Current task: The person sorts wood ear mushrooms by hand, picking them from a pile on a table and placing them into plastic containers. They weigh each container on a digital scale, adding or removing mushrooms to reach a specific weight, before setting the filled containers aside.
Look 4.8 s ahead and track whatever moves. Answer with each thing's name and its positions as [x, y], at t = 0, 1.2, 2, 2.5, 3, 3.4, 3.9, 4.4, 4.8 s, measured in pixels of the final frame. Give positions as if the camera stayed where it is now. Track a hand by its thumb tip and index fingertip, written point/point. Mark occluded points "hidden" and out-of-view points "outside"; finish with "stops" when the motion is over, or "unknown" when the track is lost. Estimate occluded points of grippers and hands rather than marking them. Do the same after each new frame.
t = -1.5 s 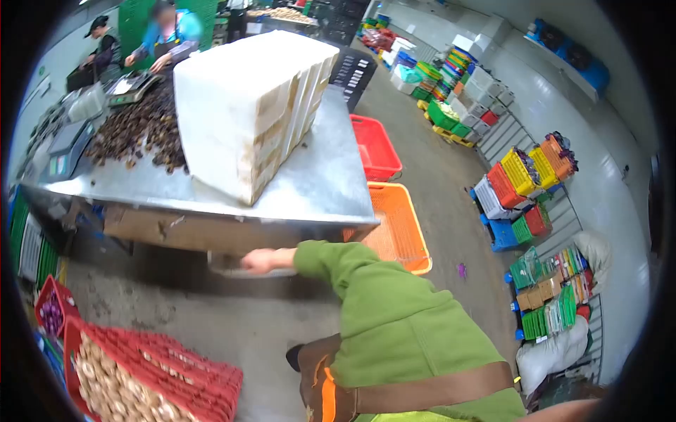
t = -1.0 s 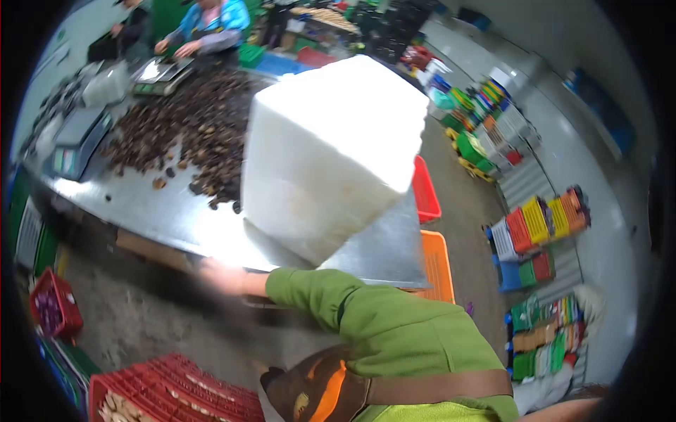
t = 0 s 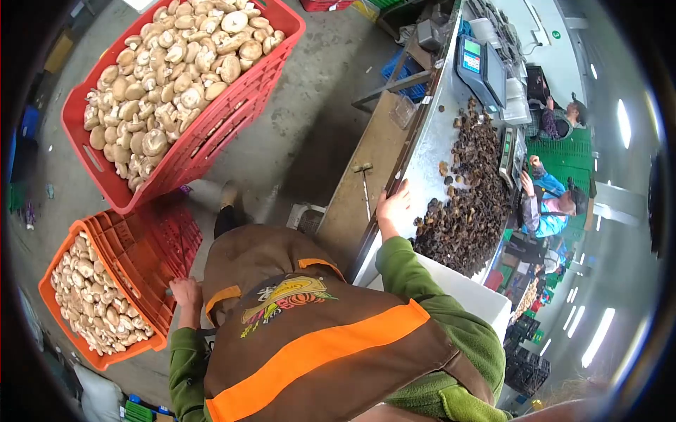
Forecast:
metal T-handle hook: [177, 289] [253, 155] [366, 99] hidden hidden hidden hidden hidden hidden
left hand: [193, 286]/[191, 285] [258, 164]/[250, 163] [373, 100]/[374, 103] [390, 130]/[388, 136] [370, 79]/[364, 84] [377, 64]/[371, 68] [368, 13]/[363, 11] [443, 23]/[441, 24] [488, 30]/[491, 30]
right hand: [383, 195]/[408, 182] [389, 192]/[410, 183] [400, 169]/[414, 163] [400, 170]/[406, 164] [401, 168]/[412, 164] [404, 164]/[415, 162] [396, 151]/[402, 166] [427, 87]/[422, 97] [475, 76]/[473, 85]

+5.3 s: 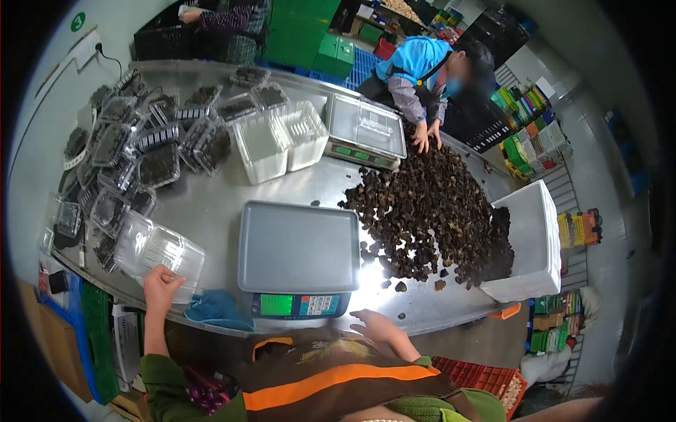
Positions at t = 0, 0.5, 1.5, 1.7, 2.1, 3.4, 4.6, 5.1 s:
clear plastic clamshell container: [158, 251] [166, 253] [300, 246] stops
left hand: [182, 282]/[170, 279] [118, 228]/[114, 220] [385, 307]/[384, 302] [333, 323]/[321, 311] [387, 318]/[359, 306] [381, 321]/[355, 307] [377, 320]/[351, 304] [389, 314]/[360, 304]
right hand: [353, 326]/[353, 313] [345, 333]/[343, 324] [461, 289]/[461, 292] [475, 276]/[472, 279] [460, 224]/[460, 222] [435, 252]/[437, 243] [471, 264]/[476, 260] [481, 250]/[484, 248]

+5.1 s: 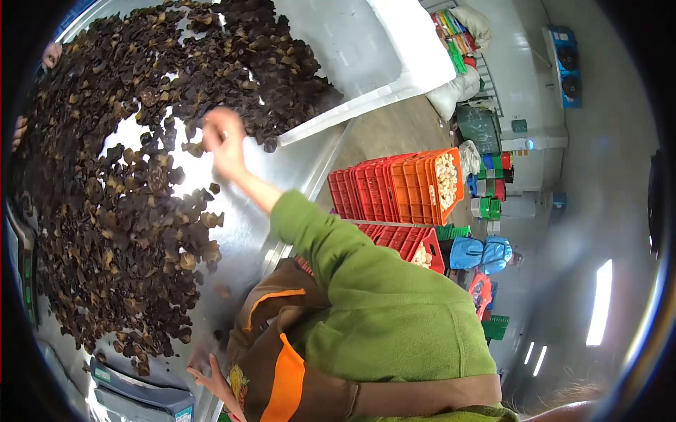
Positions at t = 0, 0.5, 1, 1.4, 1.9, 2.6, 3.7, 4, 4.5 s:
large brown wood ear mushroom: hidden hidden hidden [151, 195] [147, 214] [177, 324] [177, 333] [177, 323] hidden
left hand: [209, 356]/[188, 368] [211, 356]/[187, 368] [211, 355]/[186, 368] [213, 353]/[186, 367] [213, 353]/[187, 368] [177, 342]/[167, 338] [167, 349]/[169, 340] [168, 345]/[171, 336] [168, 351]/[170, 334]
right hand: [206, 131]/[211, 119] [181, 156]/[185, 137] [151, 186]/[160, 168] [160, 185]/[163, 183] [160, 199]/[158, 200] [172, 314]/[167, 308] [176, 321]/[170, 316] [173, 303]/[169, 306] [192, 188]/[191, 183]

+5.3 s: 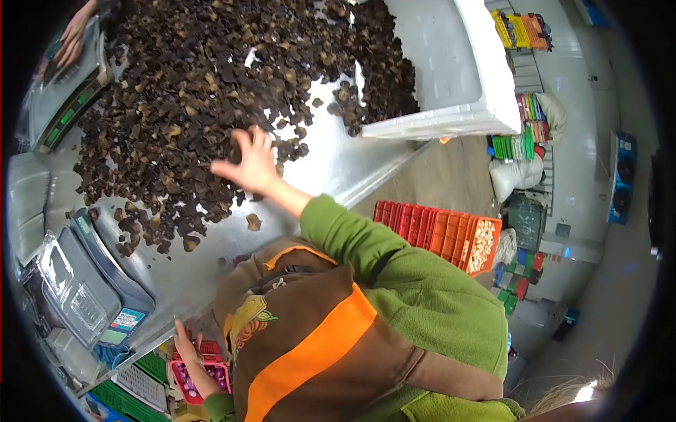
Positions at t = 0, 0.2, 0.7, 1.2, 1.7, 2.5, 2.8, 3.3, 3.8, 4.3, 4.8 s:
clear plastic clamshell container: [76, 287] [76, 287] [76, 287] [76, 287] [76, 287] [76, 287] [76, 287] [80, 289] [86, 312] [73, 310] hidden
handful of wood ear mushrooms: hidden hidden [204, 150] [214, 167] [71, 297] [86, 306] [86, 306] [86, 306] [87, 310] [75, 309] hidden
left hand: [180, 322]/[172, 324] [170, 312]/[181, 314] [174, 313]/[185, 313] [118, 369]/[114, 361] [89, 348]/[48, 332] [75, 342]/[66, 337] [71, 350]/[65, 344] [40, 291]/[49, 279] [88, 343]/[80, 334] [79, 340]/[80, 341] unknown
right hand: [217, 170]/[239, 132] [214, 210]/[211, 155] [200, 183]/[183, 149] [192, 193]/[195, 179] [76, 335]/[63, 325] [130, 272]/[130, 262] [166, 274]/[167, 264] [111, 284]/[111, 278] [106, 321]/[106, 303] [93, 319]/[92, 309] [99, 324]/[97, 313]

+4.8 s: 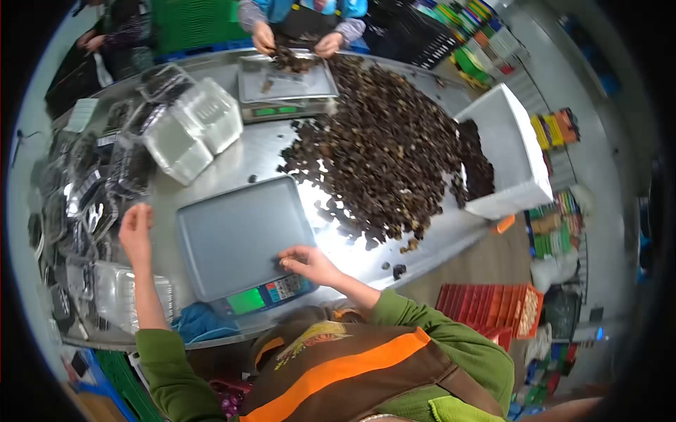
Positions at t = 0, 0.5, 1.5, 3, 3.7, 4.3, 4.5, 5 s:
clear plastic clamshell container: [131, 298] [138, 297] [181, 293] [245, 229] [252, 239] stops
left hand: [141, 204]/[144, 202] [141, 296]/[134, 288] [191, 275]/[181, 280] [271, 257]/[240, 225] [197, 257]/[186, 248] [196, 220]/[185, 218] [190, 227]/[181, 224] [196, 234]/[188, 229]
right hand: [287, 263]/[283, 256] [353, 251]/[351, 248] [366, 208]/[388, 172] [270, 251]/[254, 225] [317, 219]/[313, 213] [342, 231]/[344, 221] [355, 237]/[364, 224] [350, 235]/[354, 230]

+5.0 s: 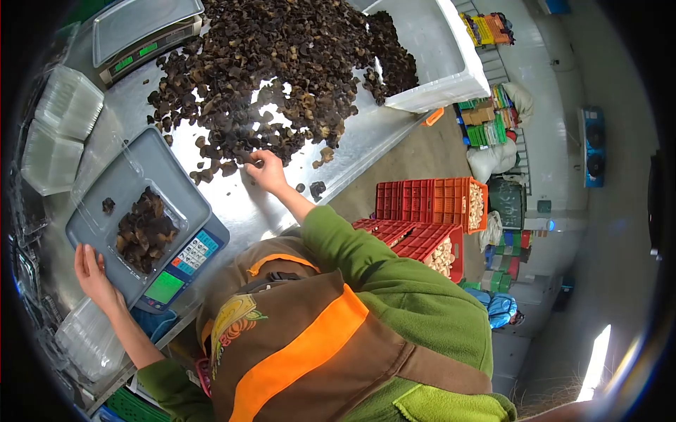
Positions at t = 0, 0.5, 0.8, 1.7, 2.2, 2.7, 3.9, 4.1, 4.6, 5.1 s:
clear plastic clamshell container: [135, 218] [135, 218] [135, 218] [143, 235] [137, 236] hidden hidden hidden hidden hidden
clear plastic clamshell container: hidden hidden hidden [89, 343] [89, 343] [89, 343] [83, 318] [82, 311] [129, 186] [144, 205]
single wood ear mushroom: [257, 164] [148, 216] [129, 199] hidden hidden hidden hidden hidden hidden hidden
handful of wood ear mushrooms: hidden hidden hidden hidden hidden hidden hidden hidden [233, 78] [238, 95]
left hand: [85, 248]/[80, 244] [71, 227]/[68, 230] [73, 234]/[75, 234] [128, 283]/[116, 269] [136, 282]/[138, 280] unknown
right hand: [245, 168]/[249, 159] [152, 230]/[139, 216] [187, 186]/[184, 177] [182, 211]/[176, 196] [176, 224]/[177, 215] [163, 232]/[156, 219] unknown

